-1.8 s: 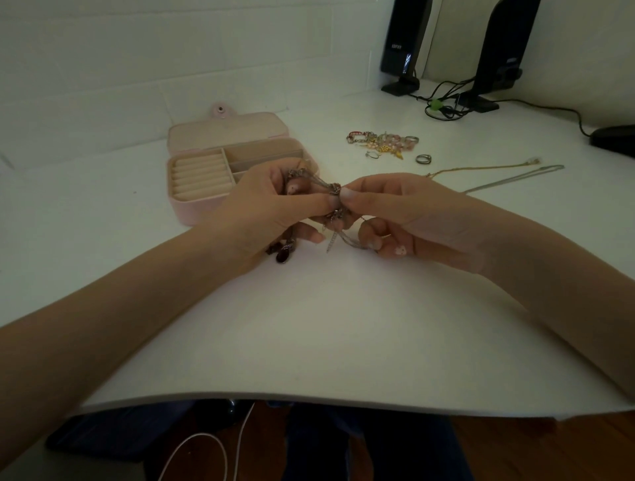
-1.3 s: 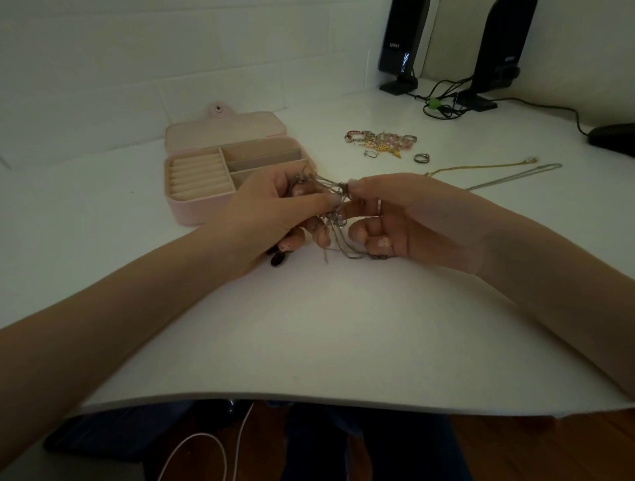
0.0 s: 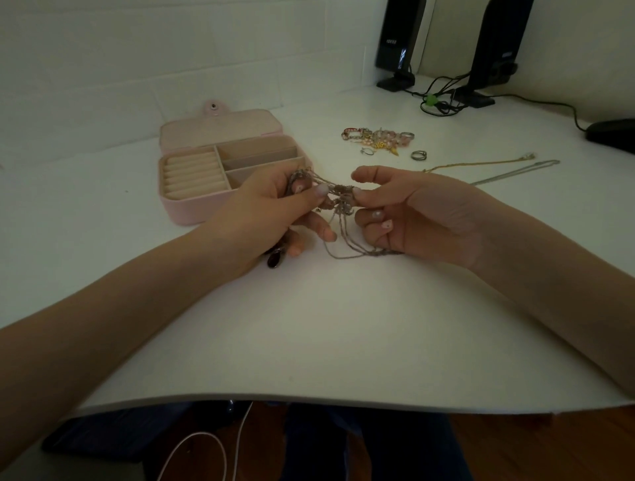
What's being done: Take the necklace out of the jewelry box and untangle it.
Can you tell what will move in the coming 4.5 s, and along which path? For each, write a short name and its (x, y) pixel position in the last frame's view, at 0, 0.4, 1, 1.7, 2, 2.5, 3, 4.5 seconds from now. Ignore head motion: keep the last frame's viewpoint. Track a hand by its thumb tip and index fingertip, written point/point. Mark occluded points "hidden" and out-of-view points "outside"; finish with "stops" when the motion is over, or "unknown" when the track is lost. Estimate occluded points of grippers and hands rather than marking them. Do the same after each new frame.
tangled bunch of necklaces: (335, 203) (328, 202) (329, 204) (322, 203) (314, 198) (317, 200) (316, 200) (316, 208)
left hand: (326, 187)/(326, 185) (346, 198)/(325, 192) (334, 212)/(327, 195) (322, 213)/(318, 198) (329, 216)/(325, 199) (343, 206)/(328, 184) (338, 198)/(325, 186) (319, 179)/(314, 180)
right hand: (351, 205)/(350, 177) (341, 196)/(347, 173) (342, 185)/(346, 166) (336, 204)/(332, 179) (333, 201)/(349, 180) (331, 199)/(332, 202) (328, 207)/(335, 206) (359, 154)/(365, 165)

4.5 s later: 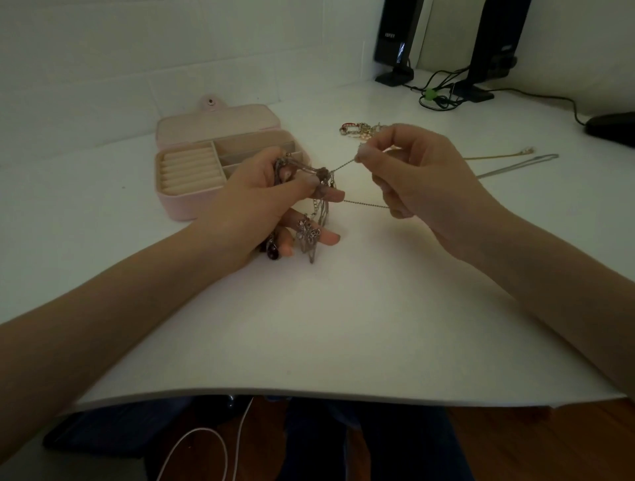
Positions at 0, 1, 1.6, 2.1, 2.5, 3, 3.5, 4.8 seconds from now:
tangled bunch of necklaces: (314, 203) (312, 202) (315, 198) (319, 189) (330, 187) (306, 196) (299, 184) (316, 181)
left hand: (316, 174)/(312, 175) (301, 163)/(302, 153) (313, 148)/(339, 155) (315, 141)/(342, 117) (321, 142)/(351, 117) (321, 168)/(318, 135) (294, 145)/(308, 110) (344, 165)/(307, 114)
right hand: (357, 148)/(363, 159) (335, 230)/(348, 237) (343, 174)/(346, 180) (352, 146)/(364, 154) (327, 177)/(333, 181) (367, 134)/(367, 144) (375, 138)/(375, 153) (385, 144)/(391, 157)

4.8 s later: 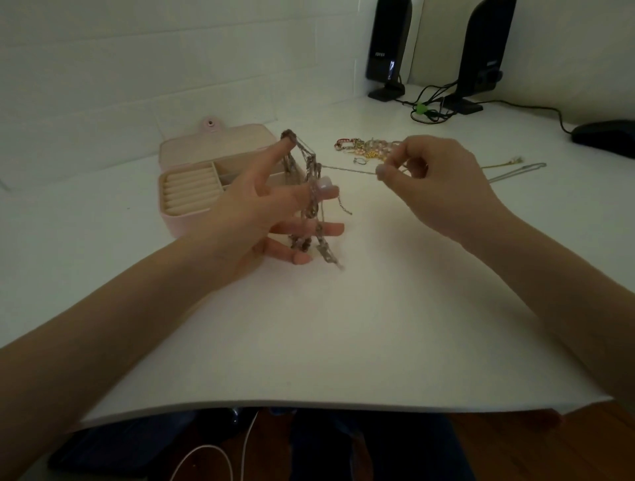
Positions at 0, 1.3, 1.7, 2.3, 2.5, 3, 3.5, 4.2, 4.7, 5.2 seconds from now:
tangled bunch of necklaces: (312, 198) (308, 209) (295, 204) (322, 237) (317, 247) (297, 231) (311, 211) (247, 237) (314, 227) (257, 245)
thin silver chain necklace: hidden hidden hidden hidden hidden (393, 169) (419, 153) (451, 204) (411, 199) (452, 126)
left hand: (336, 184)/(301, 136) (287, 151)/(306, 174) (241, 126)/(263, 169) (341, 192)/(327, 173) (345, 207)/(340, 207) (317, 188)/(322, 193) (315, 201)/(299, 197) (225, 151)/(251, 178) (294, 209)/(301, 208) (397, 165)/(420, 182)
right hand: (376, 161)/(383, 173) (325, 198)/(325, 194) (378, 162)/(368, 152) (348, 156)/(348, 167) (357, 139)/(357, 157) (514, 77)/(493, 88) (568, 92)/(544, 97) (576, 114)/(556, 118) (407, 100)/(403, 116) (514, 71)/(483, 70)

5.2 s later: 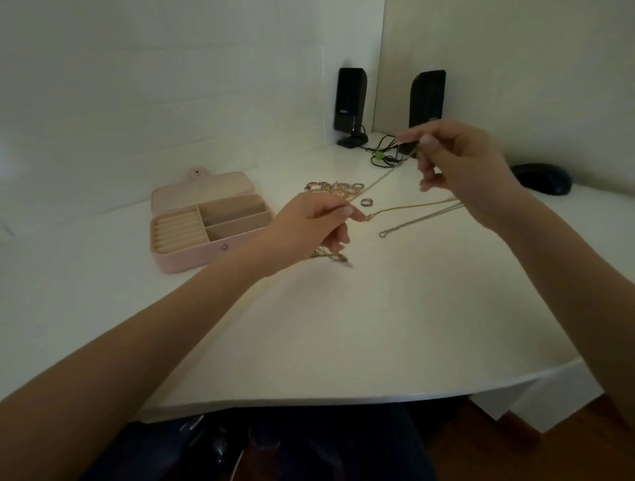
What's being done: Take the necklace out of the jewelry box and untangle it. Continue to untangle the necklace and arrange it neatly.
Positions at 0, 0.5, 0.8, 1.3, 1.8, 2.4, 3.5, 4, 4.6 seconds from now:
tangled bunch of necklaces: (325, 255) (325, 255) (325, 255) (325, 255) (325, 255) (225, 282) (196, 283) (199, 285) (212, 278)
thin silver chain necklace: (377, 181) (454, 195) (479, 224) (477, 229) (448, 226) stops
left hand: (345, 207)/(362, 221) (381, 208)/(384, 211) (429, 233)/(426, 234) (435, 259)/(424, 245) (404, 276)/(398, 217) (240, 251)/(243, 245) (190, 210)/(195, 213) (197, 211)/(202, 216) (241, 248)/(240, 246)
right hand: (422, 139)/(400, 138) (525, 167)/(520, 171) (514, 188)/(516, 193) (528, 192)/(513, 191) (487, 193)/(479, 174) (248, 275)/(252, 259) (265, 259)/(270, 262) (241, 259)/(244, 260) (336, 154)/(332, 156)

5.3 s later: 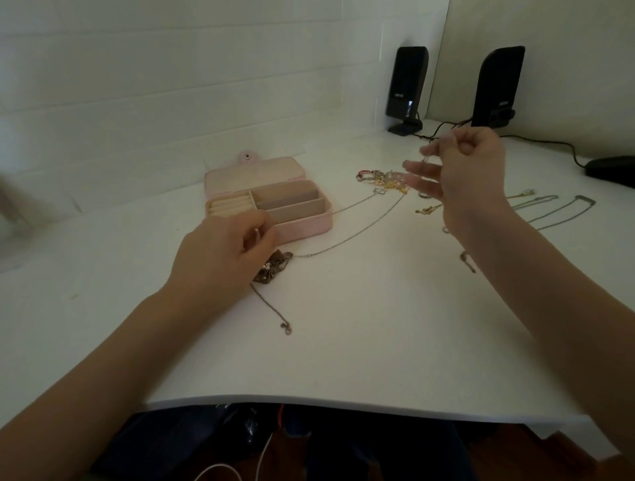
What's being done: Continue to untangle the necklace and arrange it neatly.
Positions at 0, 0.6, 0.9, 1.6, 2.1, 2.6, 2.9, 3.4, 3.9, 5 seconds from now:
tangled bunch of necklaces: (271, 266) (272, 261) (274, 261) (241, 276) (241, 276) (241, 276) (241, 276) (241, 276) (241, 276) (225, 246)
silver necklace with small pendant: (372, 210) (419, 206) (442, 205) (404, 184) (574, 234) (583, 248) (562, 262) stops
left hand: (274, 224)/(262, 246) (263, 255)/(288, 241) (261, 260)/(272, 261) (365, 215)/(383, 223) (524, 249)/(525, 244) (572, 298)/(550, 285) (595, 316)/(508, 243) (544, 270)/(503, 225) (305, 293)/(299, 241) (217, 234)/(227, 227)
right hand: (449, 135)/(446, 132) (453, 99)/(452, 103) (468, 99)/(467, 102) (458, 118)/(454, 122) outside (623, 199)/(626, 201) (568, 201)/(568, 182) (577, 193)/(595, 169) (418, 198)/(400, 188) (252, 240)/(254, 241)

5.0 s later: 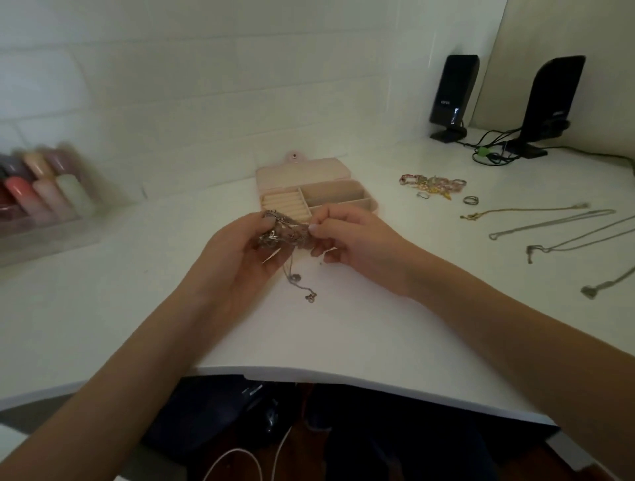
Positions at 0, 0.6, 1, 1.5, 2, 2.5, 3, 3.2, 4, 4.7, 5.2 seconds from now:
tangled bunch of necklaces: (285, 234) (311, 245) (302, 256) (303, 270) (307, 272) (309, 256) (297, 255) (297, 258) (311, 230) (327, 247) (323, 247)
left hand: (277, 222)/(290, 216) (303, 241)/(319, 216) (270, 225)/(284, 217) (290, 228)/(305, 226) (293, 233)/(297, 226) (273, 221)/(274, 214) (263, 208)/(260, 223) (265, 206)/(272, 221) (254, 212)/(265, 243) (326, 230)/(332, 217) (326, 226)/(334, 228)
right hand: (306, 231)/(311, 232) (311, 217)/(302, 211) (332, 206)/(324, 199) (301, 232)/(305, 235) (306, 236)/(304, 237) (308, 225)/(307, 214) (321, 216)/(323, 204) (325, 222)/(312, 215) (363, 168)/(353, 182) (351, 167)/(352, 191) (356, 162)/(359, 187)

